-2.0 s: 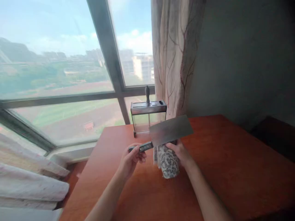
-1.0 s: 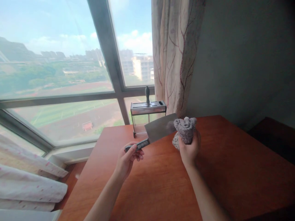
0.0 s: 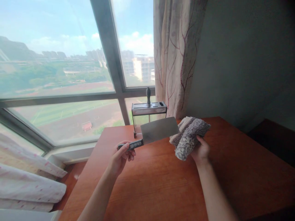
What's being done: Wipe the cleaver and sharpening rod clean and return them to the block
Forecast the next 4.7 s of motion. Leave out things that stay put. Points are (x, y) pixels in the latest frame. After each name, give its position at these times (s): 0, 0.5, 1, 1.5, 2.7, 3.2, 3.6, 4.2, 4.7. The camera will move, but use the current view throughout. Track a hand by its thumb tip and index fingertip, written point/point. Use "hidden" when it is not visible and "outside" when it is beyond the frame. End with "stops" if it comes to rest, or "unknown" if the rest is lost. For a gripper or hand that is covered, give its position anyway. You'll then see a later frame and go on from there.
steel cleaver with black handle: (154, 132) (160, 138) (162, 138) (165, 131) (166, 134) (166, 132) (149, 134) (137, 130) (145, 135)
grey fluffy cleaning cloth: (189, 136) (185, 141) (188, 137) (170, 143) (175, 141) (179, 138) (161, 142) (142, 145) (145, 155)
left hand: (129, 145)/(133, 146) (138, 150)/(141, 149) (142, 150)/(145, 149) (150, 152)/(152, 150) (148, 151)/(151, 150) (145, 148)/(148, 149) (160, 145)/(160, 140) (138, 139)/(137, 136) (144, 148)/(144, 141)
right hand: (196, 136)/(193, 131) (186, 136)/(186, 133) (189, 135)/(193, 132) (177, 137)/(171, 133) (179, 137)/(177, 134) (183, 134)/(183, 130) (166, 140)/(164, 137) (175, 141)/(170, 137) (154, 144)/(153, 144)

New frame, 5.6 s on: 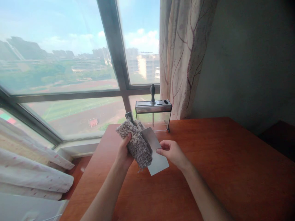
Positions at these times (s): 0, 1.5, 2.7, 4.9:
steel cleaver with black handle: (153, 146) (156, 140) (161, 141) (170, 155)
grey fluffy cleaning cloth: (135, 143) (131, 142) (150, 160) hidden
left hand: (132, 134)/(136, 134) (128, 134)/(132, 134) (154, 152)/(153, 146) unknown
right hand: (155, 151)/(157, 150) (163, 146)/(164, 145) (172, 131)/(166, 136) (159, 109)/(161, 116)

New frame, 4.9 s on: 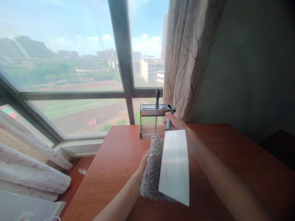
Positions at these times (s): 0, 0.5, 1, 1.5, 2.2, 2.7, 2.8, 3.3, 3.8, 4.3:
steel cleaver with black handle: (175, 158) (168, 162) (173, 164) (171, 170) (177, 155) (167, 143) (172, 145) (168, 161) (175, 150) (176, 151)
grey fluffy cleaning cloth: hidden (156, 170) (157, 170) (158, 167) (162, 177) (163, 177) (157, 169) (152, 161) (159, 167) (156, 164)
right hand: (164, 113)/(166, 119) (161, 120)/(162, 125) (166, 117)/(166, 125) (160, 123)/(162, 129) (182, 113)/(175, 119) (180, 111)/(180, 116) (178, 112)/(179, 117) (166, 121)/(167, 122) (174, 111)/(176, 113) (179, 113)/(180, 115)

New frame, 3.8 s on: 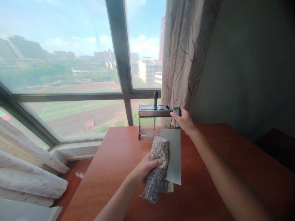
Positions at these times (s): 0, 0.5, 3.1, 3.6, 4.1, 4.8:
steel cleaver with black handle: (173, 151) (174, 151) (156, 160) (169, 154) (159, 157) (152, 140)
grey fluffy cleaning cloth: (158, 168) (154, 165) hidden (159, 176) (152, 163) (145, 152)
right hand: (172, 112)/(173, 114) (176, 114)/(178, 116) (160, 127)/(159, 125) (169, 120)/(166, 117) (171, 126)/(166, 127) (158, 157)/(158, 164)

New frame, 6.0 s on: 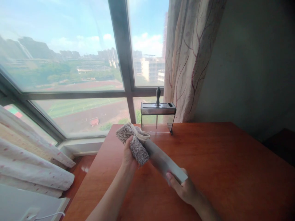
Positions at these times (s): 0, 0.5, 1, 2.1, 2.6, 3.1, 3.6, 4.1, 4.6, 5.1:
steel cleaver with black handle: (159, 157) (161, 160) (162, 160) (173, 155) (172, 157) (175, 154) (172, 154) (168, 155) (171, 157) (171, 156)
grey fluffy cleaning cloth: (134, 142) (134, 144) hidden (136, 148) (138, 146) (139, 144) (141, 142) (136, 141) stops
right hand: (168, 175)/(169, 184) (173, 171)/(173, 186) (173, 176)/(173, 191) (188, 161)/(189, 169) (188, 160)/(190, 170) (192, 160)/(193, 168) (183, 161)/(184, 175) (182, 163)/(182, 178) (187, 161)/(188, 171) (187, 161)/(190, 172)

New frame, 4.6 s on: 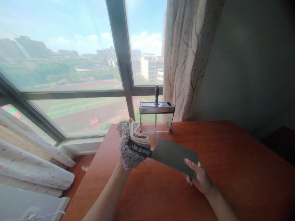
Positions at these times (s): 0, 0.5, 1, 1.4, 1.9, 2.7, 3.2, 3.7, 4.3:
steel cleaver with black handle: (170, 155) (170, 155) (170, 151) (170, 150) (171, 150) (167, 153) (169, 150) (170, 151) (159, 163)
grey fluffy cleaning cloth: (136, 140) (136, 140) (137, 139) (143, 143) (138, 141) (132, 139) (142, 143) (134, 139) (137, 139)
right hand: (185, 159)/(186, 169) (186, 159)/(188, 170) (183, 159)/(182, 171) (181, 159)/(181, 173) (185, 158)/(186, 170) (180, 161)/(181, 178) (182, 158)/(183, 173) (181, 163)/(177, 159) (177, 177)/(165, 170)

